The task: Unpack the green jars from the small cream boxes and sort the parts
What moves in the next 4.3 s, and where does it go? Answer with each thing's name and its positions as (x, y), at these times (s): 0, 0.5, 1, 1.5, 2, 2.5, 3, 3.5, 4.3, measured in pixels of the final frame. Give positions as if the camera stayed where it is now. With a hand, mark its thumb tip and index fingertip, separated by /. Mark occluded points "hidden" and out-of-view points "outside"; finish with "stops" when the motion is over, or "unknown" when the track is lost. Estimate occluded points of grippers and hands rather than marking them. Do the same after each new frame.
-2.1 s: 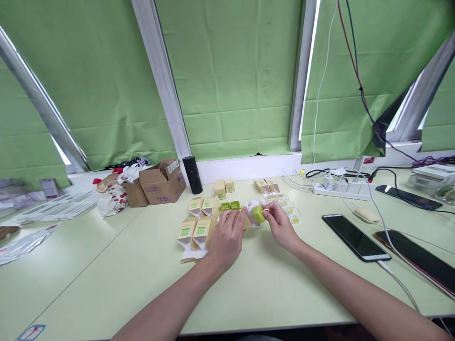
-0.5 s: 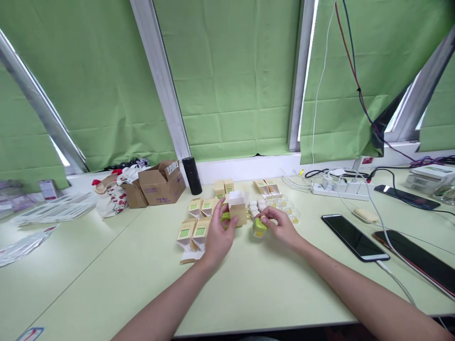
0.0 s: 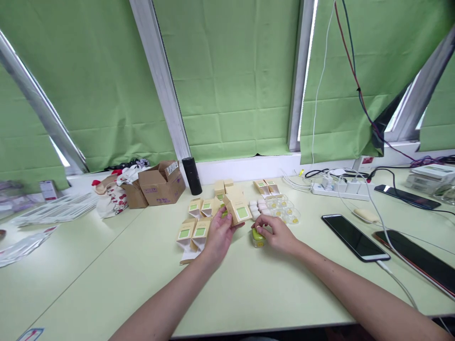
small cream box with green label: (237, 207) (241, 215) (248, 211) (248, 210) (249, 211) (249, 214) (249, 212) stops
left hand: (233, 213)/(230, 205) (237, 217)/(238, 207) (239, 217)/(235, 205) (247, 228)/(240, 206) (248, 228)/(240, 207) (246, 229)/(241, 209) (247, 232)/(240, 208) (244, 226)/(242, 211) (250, 228)/(242, 213)
right hand: (258, 229)/(255, 230) (254, 223)/(250, 219) (254, 220)/(252, 218) (254, 219)/(253, 216) (253, 221)/(253, 217) (251, 224)/(251, 216) (253, 220)/(250, 214) stops

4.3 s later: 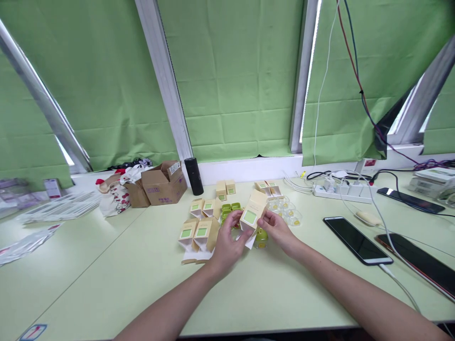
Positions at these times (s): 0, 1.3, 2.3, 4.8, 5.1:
small cream box with green label: (254, 211) (249, 219) (249, 218) hidden (254, 187)
left hand: (252, 229)/(244, 213) (242, 219)/(240, 212) (230, 220)/(239, 222) unknown
right hand: (258, 220)/(252, 214) (258, 219)/(265, 228) (263, 217)/(261, 213) (263, 214)/(264, 217) (264, 214)/(264, 216)

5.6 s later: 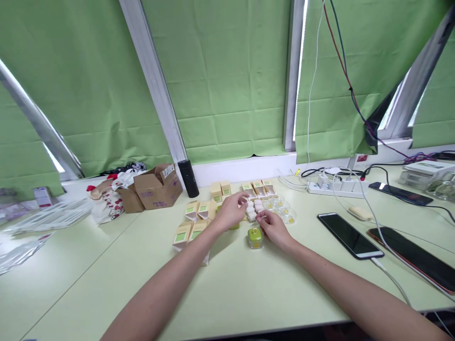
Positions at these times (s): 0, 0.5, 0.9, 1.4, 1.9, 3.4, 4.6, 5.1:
green square jar lid: (255, 234) (253, 232) (244, 221) (246, 218) (248, 215) (244, 222) (235, 217) (228, 219)
clear outer jar shell: (255, 243) (254, 241) (246, 230) (251, 222) (251, 220) (250, 224) (247, 220) (257, 218)
left hand: (246, 203)/(250, 197) (253, 244)/(253, 228) (243, 226)/(239, 215) (239, 225)/(240, 214) (241, 227)/(241, 213) (242, 226)/(240, 219) (229, 217)/(227, 218) (224, 214)/(222, 218)
right hand: (256, 218)/(256, 221) (254, 217)/(256, 220) (249, 225)/(248, 219) (256, 216)/(251, 216) (256, 214)/(251, 216) (248, 234)/(245, 215) (249, 230)/(246, 214) (257, 219)/(253, 221)

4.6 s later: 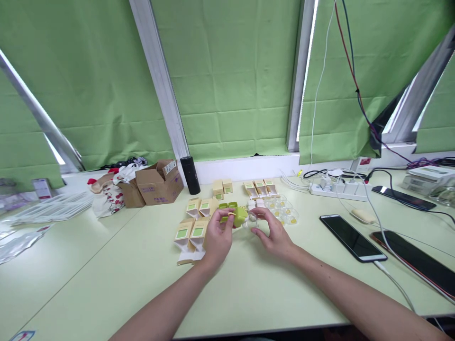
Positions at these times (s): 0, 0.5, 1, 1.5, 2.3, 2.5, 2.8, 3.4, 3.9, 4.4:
green square jar lid: (240, 215) (232, 216) (234, 217) (236, 219) (238, 221) (238, 221) (238, 222) (247, 216) (253, 215) (251, 216)
clear outer jar shell: (252, 219) (262, 216) (290, 218) (302, 231) stops
white inner jar cup: (245, 219) (238, 215) (240, 216) (242, 218) (245, 221) (244, 222) (244, 223) (254, 215) (256, 215) (258, 216)
left hand: (234, 215)/(232, 216) (229, 211)/(226, 216) (231, 212)/(229, 216) (234, 212)/(231, 217) (238, 217)/(236, 220) (238, 219)/(236, 221) (239, 222)/(237, 223) (236, 214)/(236, 224) (238, 216)/(236, 221) (241, 220)/(239, 216)
right hand: (254, 229)/(251, 212) (262, 218)/(258, 219) (300, 220)/(297, 226) (310, 229)/(306, 236) (276, 216)/(265, 210) (255, 223)/(241, 214) (254, 227)/(240, 221) (252, 219)/(252, 211) (259, 213)/(256, 214) (256, 216)/(258, 210)

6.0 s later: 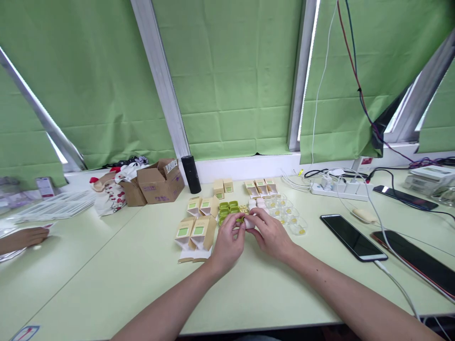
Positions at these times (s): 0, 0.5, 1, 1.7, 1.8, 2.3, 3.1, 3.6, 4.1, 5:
white inner jar cup: (249, 223) (247, 222) (247, 222) (249, 219) (248, 219) (248, 220) (249, 222) (249, 223) (247, 223) (254, 214)
right hand: (251, 227)/(243, 216) (251, 226)/(240, 215) (251, 227)/(241, 214) (258, 226)/(242, 219) (259, 227)/(241, 222) (246, 229)/(247, 216) (251, 226)/(245, 216) (250, 226)/(243, 218) (251, 226)/(243, 219) (255, 213)/(251, 210)

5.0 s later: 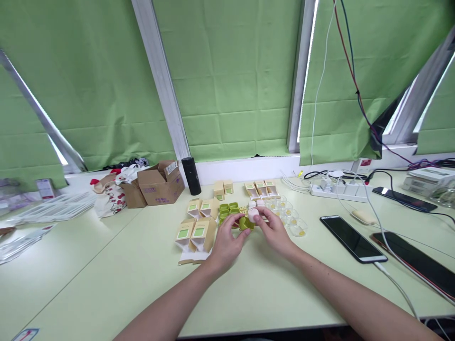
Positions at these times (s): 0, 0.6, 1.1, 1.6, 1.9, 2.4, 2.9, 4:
green square jar lid: (245, 224) (240, 216) (239, 216) (239, 216) (239, 216) (239, 216) (240, 217) (244, 217)
white inner jar cup: (254, 215) (261, 208) (261, 208) (265, 207) (268, 209) (266, 220) (265, 220) hidden
left hand: (249, 229)/(245, 216) (243, 222)/(237, 209) (241, 221)/(236, 208) (241, 221)/(236, 208) (242, 222)/(236, 208) (242, 222)/(237, 209) (243, 222)/(237, 210) (247, 224)/(240, 213)
right hand: (255, 215)/(251, 212) (267, 205)/(258, 206) (264, 209)/(260, 203) (260, 213)/(265, 200) (273, 215)/(266, 206) (275, 222)/(268, 222) (276, 223)/(269, 223) (252, 232)/(249, 215)

